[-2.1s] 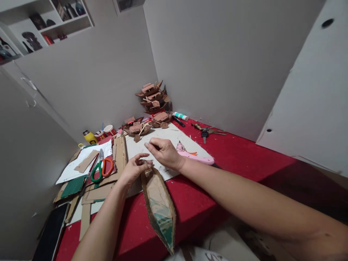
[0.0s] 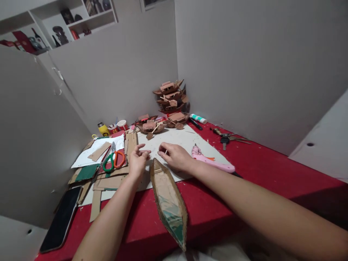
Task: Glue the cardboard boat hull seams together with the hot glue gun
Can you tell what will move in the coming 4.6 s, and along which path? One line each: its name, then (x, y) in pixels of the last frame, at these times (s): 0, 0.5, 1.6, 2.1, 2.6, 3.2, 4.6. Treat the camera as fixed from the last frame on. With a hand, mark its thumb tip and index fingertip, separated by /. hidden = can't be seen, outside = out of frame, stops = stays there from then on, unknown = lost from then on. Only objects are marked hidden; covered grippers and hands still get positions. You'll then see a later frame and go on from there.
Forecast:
cardboard boat hull: (169, 202) (169, 202) (169, 202) (169, 199) (167, 191) (170, 181) (166, 188)
left hand: (150, 152)/(145, 145) (156, 149)/(154, 141) (150, 144)/(149, 143) (159, 154)/(156, 159) (159, 156)/(158, 155) (163, 155)/(162, 152) (165, 158)/(164, 158)
right hand: (158, 152)/(159, 153) (157, 151)/(152, 151) (172, 135)/(173, 137) (170, 135)/(171, 142) (166, 141)/(165, 148) (161, 152)/(159, 155) (161, 156)/(163, 161)

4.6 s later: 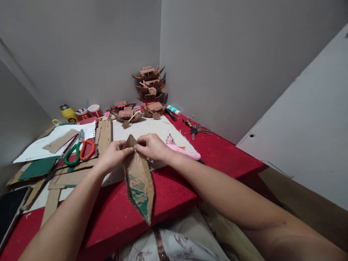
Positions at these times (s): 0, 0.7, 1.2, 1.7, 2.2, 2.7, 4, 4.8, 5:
cardboard boat hull: (139, 180) (135, 172) (142, 176) (145, 180) (145, 181) (146, 179) (144, 183) (142, 175) (143, 176)
left hand: (139, 149)/(138, 148) (117, 131)/(119, 142) (132, 142)/(132, 145) (135, 144)/(134, 144) (134, 144)/(134, 147) (134, 141)/(133, 142) (133, 141)/(132, 140) (139, 144)/(137, 139) (137, 144)/(138, 140)
right hand: (136, 146)/(137, 151) (138, 142)/(134, 142) (136, 142)/(136, 144) (137, 142)/(137, 146) (136, 143)/(135, 147) (136, 141)/(135, 140) (137, 140)/(138, 146) (135, 141)/(130, 137) (135, 137)/(131, 139)

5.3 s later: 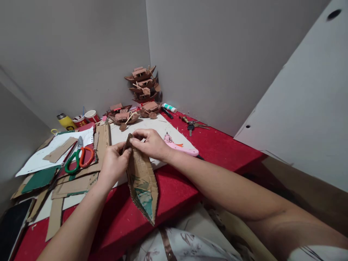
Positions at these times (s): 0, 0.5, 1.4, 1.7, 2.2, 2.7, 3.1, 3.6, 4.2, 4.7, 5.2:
cardboard boat hull: (142, 181) (145, 183) (144, 192) (142, 188) (141, 191) (141, 183) (140, 176) (135, 166) (133, 172) (134, 177) (137, 178)
left hand: (134, 149)/(138, 144) (135, 150)/(139, 146) (139, 151)/(138, 158) (137, 149)/(137, 155) (136, 146)/(136, 154) (131, 144)/(130, 151) (130, 144)/(129, 143) (132, 141)/(131, 137) (130, 145)/(131, 148) (130, 144)/(130, 147) (128, 142)/(125, 141)
right hand: (132, 140)/(131, 144) (133, 141)/(131, 144) (137, 147)/(131, 147) (135, 145)/(128, 140) (135, 143)/(129, 143) (132, 143)/(125, 133) (133, 145)/(130, 148) (137, 137)/(135, 141) (134, 144)/(131, 144) (133, 144)/(135, 146) (133, 143)/(136, 145)

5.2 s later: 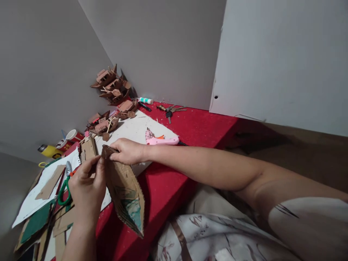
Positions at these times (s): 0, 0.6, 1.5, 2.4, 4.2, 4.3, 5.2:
cardboard boat hull: (124, 191) (125, 192) (128, 194) (129, 190) (110, 188) (110, 185) (118, 180)
left hand: (103, 161)/(102, 159) (105, 159)/(104, 156) (108, 159)/(109, 160) (106, 160)/(105, 159) (92, 154)/(108, 150) (88, 154)/(107, 151) (111, 163)/(108, 151)
right hand: (111, 157)/(114, 159) (112, 156)/(114, 159) (112, 158)/(114, 163) (112, 158)/(114, 162) (105, 141)/(105, 140) (104, 143)/(106, 144) (115, 152)/(117, 155)

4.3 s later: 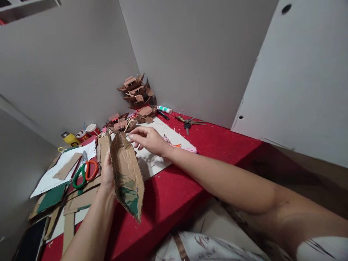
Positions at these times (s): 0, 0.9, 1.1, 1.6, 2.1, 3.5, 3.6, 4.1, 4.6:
cardboard boat hull: (127, 176) (134, 174) (135, 173) (138, 173) (136, 173) (104, 197) (105, 195) (121, 184) (136, 184)
left hand: (114, 144)/(128, 145) (132, 156)/(129, 146) (133, 156)/(130, 147) (137, 157)/(133, 148) (130, 153)/(126, 142) (113, 144)/(118, 152) (115, 143)/(119, 152) (121, 154)/(125, 158) (128, 152)/(124, 146)
right hand: (129, 137)/(129, 138) (135, 148)/(136, 151) (136, 148)/(137, 151) (135, 148)/(137, 152) (133, 147)/(136, 151) (124, 151)/(129, 154) (123, 153)/(126, 155) (124, 151)/(127, 153) (128, 145)/(132, 151)

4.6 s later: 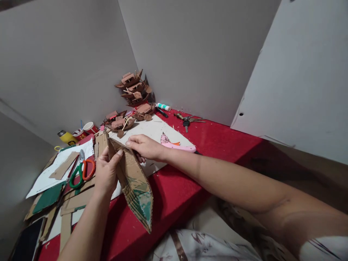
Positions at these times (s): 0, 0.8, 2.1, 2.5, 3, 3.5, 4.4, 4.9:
cardboard boat hull: (133, 184) (138, 175) (145, 180) (143, 181) (124, 156) (117, 143) (124, 170) (138, 181)
left hand: (125, 151)/(121, 145) (124, 154)/(123, 150) (125, 156)/(130, 150) (127, 155)/(129, 151) (111, 147)/(129, 145) (92, 144)/(112, 141) (91, 150)/(89, 143) (130, 175)/(131, 179)
right hand: (125, 144)/(130, 149) (129, 151)/(126, 155) (127, 153)/(126, 157) (129, 152)/(130, 154) (138, 137)/(137, 135) (145, 141)/(149, 142) (147, 161)/(147, 164) (147, 164)/(145, 167)

